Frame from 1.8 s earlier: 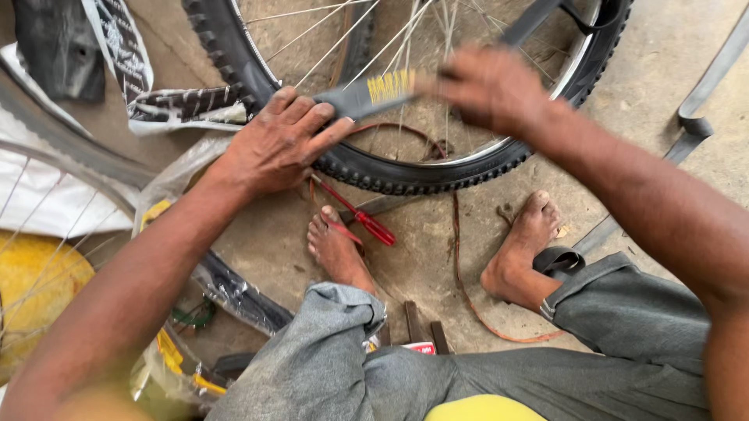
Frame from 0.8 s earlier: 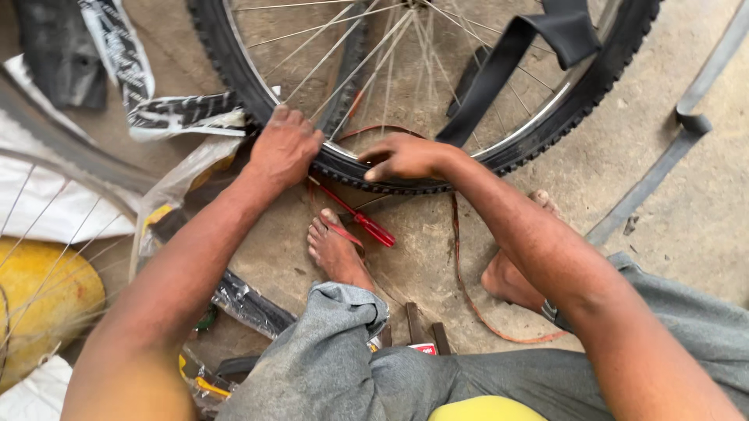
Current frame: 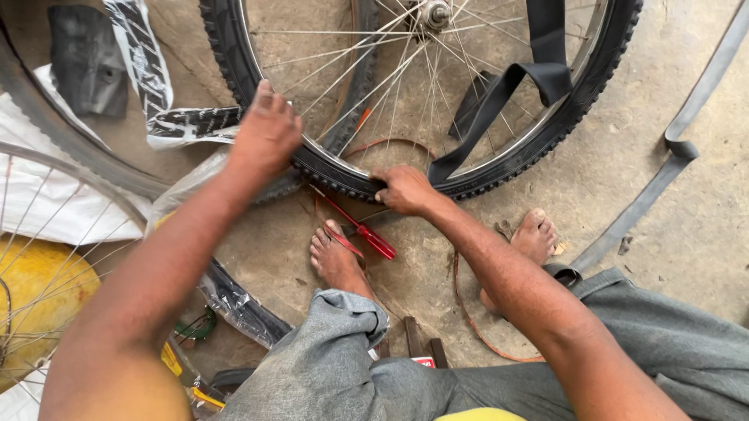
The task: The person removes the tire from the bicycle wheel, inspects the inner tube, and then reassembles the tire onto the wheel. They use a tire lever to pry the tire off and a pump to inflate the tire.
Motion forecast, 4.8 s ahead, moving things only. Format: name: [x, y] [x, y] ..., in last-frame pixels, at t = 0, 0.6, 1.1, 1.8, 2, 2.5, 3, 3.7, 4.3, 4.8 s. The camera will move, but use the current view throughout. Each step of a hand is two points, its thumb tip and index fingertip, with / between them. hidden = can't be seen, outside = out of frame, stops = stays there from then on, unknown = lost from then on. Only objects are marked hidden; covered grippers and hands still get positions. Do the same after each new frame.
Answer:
spoked bicycle wheel with black knobby tire: [424, 47] [417, 59] [402, 58] [416, 58] [417, 61] [420, 64] [418, 70] stops
black rubber inner tube: [503, 94] [499, 112] [494, 113] [467, 121] [473, 124] [459, 164] [489, 181] [518, 148] [516, 146] [506, 149]
left hand: [286, 134]/[288, 126] [314, 213]/[344, 151] [316, 180]/[327, 149] [299, 183]/[343, 151] [289, 180]/[333, 145] [295, 193]/[343, 145] [301, 200]/[326, 162] [283, 167]/[309, 135] [283, 183]/[298, 168] [249, 155]/[264, 147]
right hand: [376, 198]/[369, 177] [389, 185]/[376, 161] [388, 176]/[366, 169] [463, 144]/[433, 129] [447, 153]/[418, 143] [495, 131]/[491, 97] [388, 199]/[363, 180] [378, 157]/[364, 159] [362, 219]/[344, 205] [356, 221]/[355, 211]

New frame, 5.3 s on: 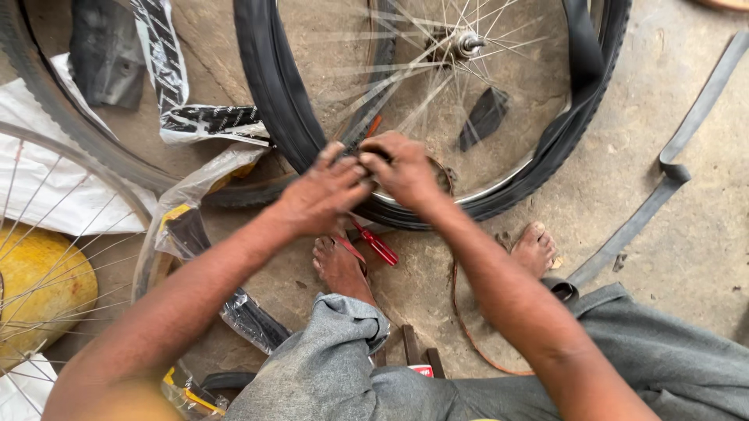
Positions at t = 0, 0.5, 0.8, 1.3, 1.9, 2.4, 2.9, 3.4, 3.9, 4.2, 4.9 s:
spoked bicycle wheel with black knobby tire: [442, 64] [444, 56] [442, 72] [437, 76] [438, 82] [440, 71] [439, 85] [427, 88] [431, 83] [437, 78] [440, 76]
black rubber inner tube: [568, 117] [586, 101] [593, 115] [586, 126] [575, 126] [593, 107] [588, 116] [572, 126] [524, 129] [527, 119] [514, 150]
left hand: [344, 217]/[372, 183] [313, 171]/[347, 153] [315, 180]/[333, 169] [307, 177]/[326, 170] [342, 194]/[366, 181] [335, 185]/[351, 176] [332, 203]/[359, 174] [263, 123]/[296, 108] [366, 204]/[401, 170] [350, 162]/[379, 140] [323, 178]/[342, 143]
right hand: [364, 155]/[364, 147] [377, 179]/[368, 170] [383, 199]/[364, 187] [376, 217]/[364, 195] [405, 201]/[386, 196] [377, 214]/[369, 197] [417, 227]/[400, 217] [442, 183]/[439, 169] [430, 190]/[417, 176] [413, 171]/[399, 162] [385, 201]/[379, 176]

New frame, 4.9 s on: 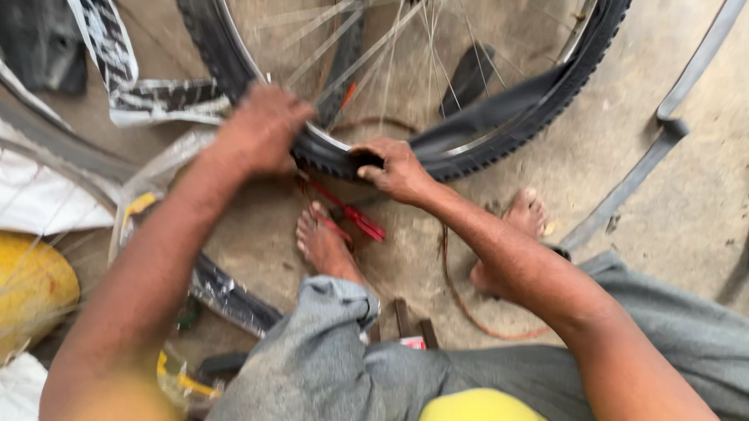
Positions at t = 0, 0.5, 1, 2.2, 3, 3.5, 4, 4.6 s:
spoked bicycle wheel with black knobby tire: [407, 35] [397, 48] [392, 49] [383, 49] [382, 60] [384, 59] [384, 62] [397, 41]
black rubber inner tube: [491, 115] [491, 120] [470, 139] [468, 150] [495, 151] [489, 154] [402, 181] [390, 184]
left hand: [289, 158]/[305, 118] [335, 178]/[352, 153] [298, 164]/[311, 145] [335, 182]/[357, 160] [315, 173]/[336, 161] [351, 185]/[362, 178] stops
right hand: [358, 178]/[349, 151] [392, 171]/[394, 146] [388, 183]/[373, 161] [407, 201]/[388, 167] [410, 209]/[400, 167] [405, 198]/[405, 179] [426, 195]/[416, 174] [418, 195]/[412, 181]

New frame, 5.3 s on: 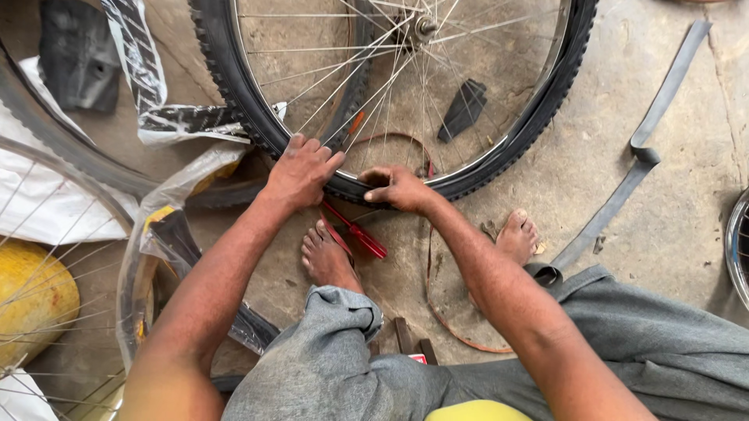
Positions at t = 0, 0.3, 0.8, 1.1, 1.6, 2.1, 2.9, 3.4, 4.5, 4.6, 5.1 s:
spoked bicycle wheel with black knobby tire: [404, 53] [400, 46] [418, 41] [413, 42] [421, 56] [429, 50] [431, 38] [431, 54] [432, 49] [431, 54] [434, 44]
black rubber inner tube: [497, 158] [498, 155] [524, 113] [526, 116] [529, 119] [532, 123] [529, 121] hidden [536, 122] [527, 131] [525, 127]
left hand: [316, 180]/[337, 159] [334, 181]/[288, 143] [317, 118]/[296, 110] [315, 121]/[318, 119] [293, 108]/[262, 104] [308, 113]/[282, 107] [314, 122]/[307, 109] [316, 128]/[289, 120] [330, 168]/[347, 155] [332, 182]/[351, 151] [319, 109]/[290, 108]
right hand: [365, 194]/[357, 176] [372, 177]/[358, 167] [356, 157]/[353, 140] [359, 171]/[349, 155] [330, 180]/[331, 155] [378, 188]/[375, 178] [320, 153]/[318, 128] [360, 183]/[355, 166] [363, 184]/[352, 172] [362, 183]/[355, 170] [333, 149]/[339, 132]

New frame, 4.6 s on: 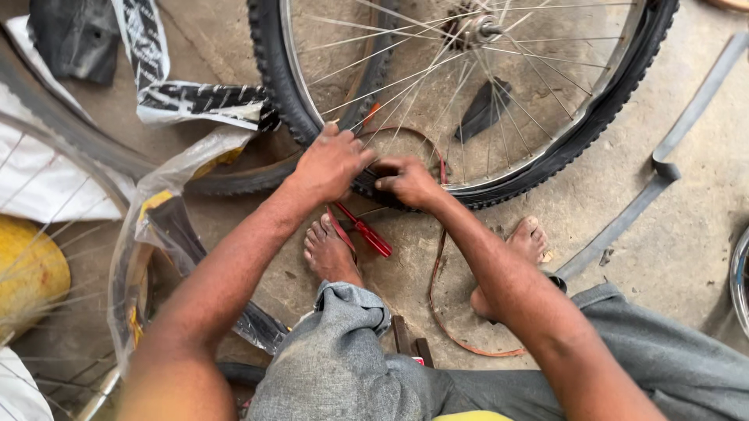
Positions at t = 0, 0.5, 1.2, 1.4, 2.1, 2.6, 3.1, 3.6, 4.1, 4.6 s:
black rubber inner tube: [562, 150] [561, 146] [570, 144] [562, 146] [570, 146] [568, 165] [572, 154] [573, 151] [572, 141] [528, 167]
left hand: [347, 185]/[370, 154] [340, 107]/[308, 102] [329, 146]/[318, 136] [302, 129]/[310, 131] [251, 113]/[329, 122] [255, 131]/[324, 131] [262, 125]/[320, 128] [257, 115]/[307, 118] [325, 124]/[309, 117] [300, 101]/[296, 86]
right hand: [378, 188]/[370, 172] [350, 149]/[357, 131] [334, 180]/[343, 157] [361, 202]/[361, 178] [402, 196]/[414, 191] [364, 157]/[353, 145] [373, 147]/[346, 133] [341, 135]/[325, 117] [358, 146]/[356, 129] [328, 174]/[324, 155]

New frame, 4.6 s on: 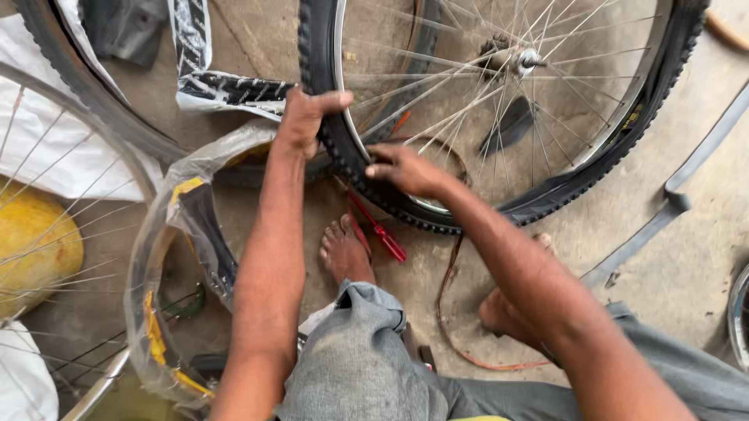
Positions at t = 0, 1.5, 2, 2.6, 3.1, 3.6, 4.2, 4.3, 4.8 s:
spoked bicycle wheel with black knobby tire: [503, 72] [512, 60] [518, 56] [510, 51] [513, 58] [506, 63] [504, 70] [500, 75] [519, 54]
black rubber inner tube: [568, 185] [555, 192] [505, 201] [481, 190] [485, 200] [483, 202] [523, 195] [521, 196] [502, 187]
left hand: [350, 101]/[344, 86] [374, 114]/[327, 99] [378, 85]/[319, 61] [363, 91]/[361, 79] [396, 191]/[407, 126] [366, 170]/[387, 158] [373, 183]/[395, 166] [390, 178]/[395, 143] [380, 108]/[344, 90]
right hand: [366, 175]/[359, 156] [430, 196]/[423, 188] [378, 158]/[381, 141] [355, 113]/[358, 103] [424, 178]/[425, 147] [425, 185]/[399, 173] [405, 201]/[399, 178] [397, 196]/[394, 174] [380, 148]/[394, 112]

